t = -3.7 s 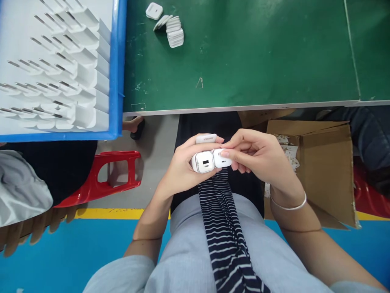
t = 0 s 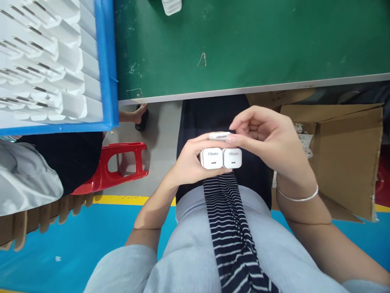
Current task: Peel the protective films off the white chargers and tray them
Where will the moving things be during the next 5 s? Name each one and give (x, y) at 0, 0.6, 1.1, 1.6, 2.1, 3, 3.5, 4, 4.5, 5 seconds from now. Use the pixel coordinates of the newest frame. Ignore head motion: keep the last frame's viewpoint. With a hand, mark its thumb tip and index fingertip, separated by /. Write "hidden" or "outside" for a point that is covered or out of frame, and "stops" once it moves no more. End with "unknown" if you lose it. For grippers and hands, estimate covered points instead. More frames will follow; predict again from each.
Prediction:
pair of white chargers: (221, 158) (221, 160) (220, 157) (222, 157) (116, 178) hidden hidden hidden hidden outside
small stack of white cover plates: (220, 136) (219, 137) (214, 133) (216, 135) hidden hidden hidden hidden (278, 24) (234, 71)
white cover plate: (232, 158) (233, 160) (232, 154) (234, 154) (139, 161) hidden hidden hidden hidden hidden
left hand: (234, 173)/(239, 148) (236, 177)/(240, 150) (236, 167)/(239, 143) (234, 163)/(238, 142) unknown
right hand: (226, 138)/(235, 132) (222, 136)/(229, 137) (215, 175)/(221, 130) (211, 168)/(221, 131) (249, 140)/(230, 102) (220, 124)/(210, 125) outside unknown

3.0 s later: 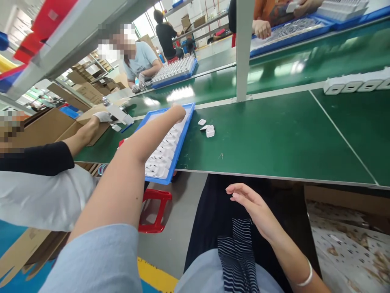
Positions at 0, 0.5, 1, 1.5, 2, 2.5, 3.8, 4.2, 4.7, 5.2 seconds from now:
pair of white chargers: hidden outside outside (278, 166) (226, 197) (229, 226) (228, 215) (230, 215) (234, 215) (233, 217)
small stack of white cover plates: hidden hidden (293, 43) (256, 156) (233, 173) (235, 203) (232, 196) (234, 197) (238, 198) (237, 200)
white cover plate: hidden hidden hidden hidden hidden (246, 198) (243, 218) (244, 218) (247, 218) (246, 221)
right hand: (233, 193)/(228, 191) (326, 161)/(323, 149) outside (265, 171)/(296, 153) (259, 211)/(258, 192) (252, 194)/(251, 196) (244, 213)/(246, 218) (245, 213)/(248, 219) (248, 213)/(246, 194) (260, 204)/(247, 194)

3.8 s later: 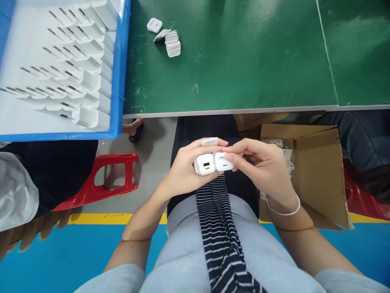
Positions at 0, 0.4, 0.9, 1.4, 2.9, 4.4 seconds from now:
left hand: (226, 172)/(232, 153) (226, 173)/(231, 152) (231, 174)/(236, 153) (233, 180)/(238, 155) (224, 164)/(230, 156) (225, 173)/(225, 155)
right hand: (224, 157)/(226, 161) (225, 156)/(227, 161) (227, 156)/(225, 135) (245, 141)/(228, 134) (214, 161)/(217, 161) (216, 169)/(215, 157)

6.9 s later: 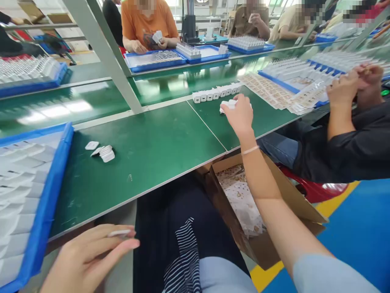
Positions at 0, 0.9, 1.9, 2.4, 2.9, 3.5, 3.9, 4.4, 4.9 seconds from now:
pair of white chargers: (229, 106) (188, 147) (159, 207) (161, 224) (170, 241) (168, 234) (167, 236) (169, 235) (161, 240)
small stack of white cover plates: (119, 233) (150, 172) (141, 199) (152, 206) (165, 214) (159, 213) (160, 214) (164, 212) (157, 215)
white cover plate: hidden hidden hidden hidden (170, 203) (169, 232) stops
left hand: (146, 243)/(147, 245) (172, 184)/(169, 166) (176, 220)/(159, 185) (178, 231)/(170, 205) (180, 250)/(181, 222) (176, 240)/(176, 217) (177, 243)/(177, 219) (179, 242)/(180, 218) (178, 247)/(174, 221)
right hand: (222, 107)/(231, 101) (180, 154)/(187, 138) (162, 224)/(162, 191) (178, 210)/(167, 196) (172, 197)/(174, 201) (165, 234)/(175, 226) (166, 236)/(177, 227) (166, 236)/(180, 226) (170, 227)/(169, 215)

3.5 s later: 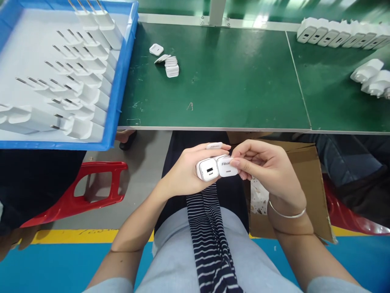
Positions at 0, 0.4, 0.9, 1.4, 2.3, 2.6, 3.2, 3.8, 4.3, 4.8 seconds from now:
pair of white chargers: (217, 168) (216, 169) (218, 169) (213, 168) (215, 166) (215, 167) (215, 176) (217, 178) (210, 171) (210, 172)
small stack of white cover plates: (214, 146) (215, 147) (218, 147) (215, 146) (217, 145) (217, 145) (217, 155) (216, 158) (212, 152) (212, 153)
white cover plate: (228, 166) (227, 168) (229, 168) (225, 167) (226, 167) (226, 167) (226, 176) (226, 177) hidden hidden
white cover plate: hidden hidden hidden hidden hidden hidden hidden (220, 155) (214, 172) (210, 172)
left hand: (222, 176)/(235, 157) (222, 178)/(236, 160) (225, 179)/(238, 161) (226, 182)/(237, 159) (229, 186)/(236, 161) (231, 187)/(238, 161) (225, 192)/(233, 171) (224, 188)/(232, 171) (223, 176)/(224, 170) (221, 175)/(222, 175)
right hand: (226, 166)/(234, 164) (224, 168)/(235, 166) (225, 168)/(238, 167) (235, 162)/(231, 152) (220, 183)/(219, 160) (221, 180)/(219, 162) (221, 154)/(221, 154) (218, 155)/(225, 156) (213, 174)/(214, 166) (208, 173)/(211, 169)

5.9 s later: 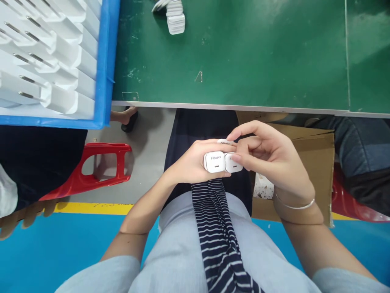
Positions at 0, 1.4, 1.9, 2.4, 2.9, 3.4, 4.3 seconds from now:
pair of white chargers: (223, 162) hidden hidden hidden outside stops
pair of white chargers: hidden hidden outside outside (252, 134) (233, 168) (223, 162)
small stack of white cover plates: (227, 142) hidden hidden hidden (230, 118) (225, 140) hidden
right hand: (231, 156)/(230, 142) (211, 141)/(204, 134) outside/(380, 36) outside (228, 151)/(270, 118) (237, 147)/(236, 139) (239, 157)/(245, 161)

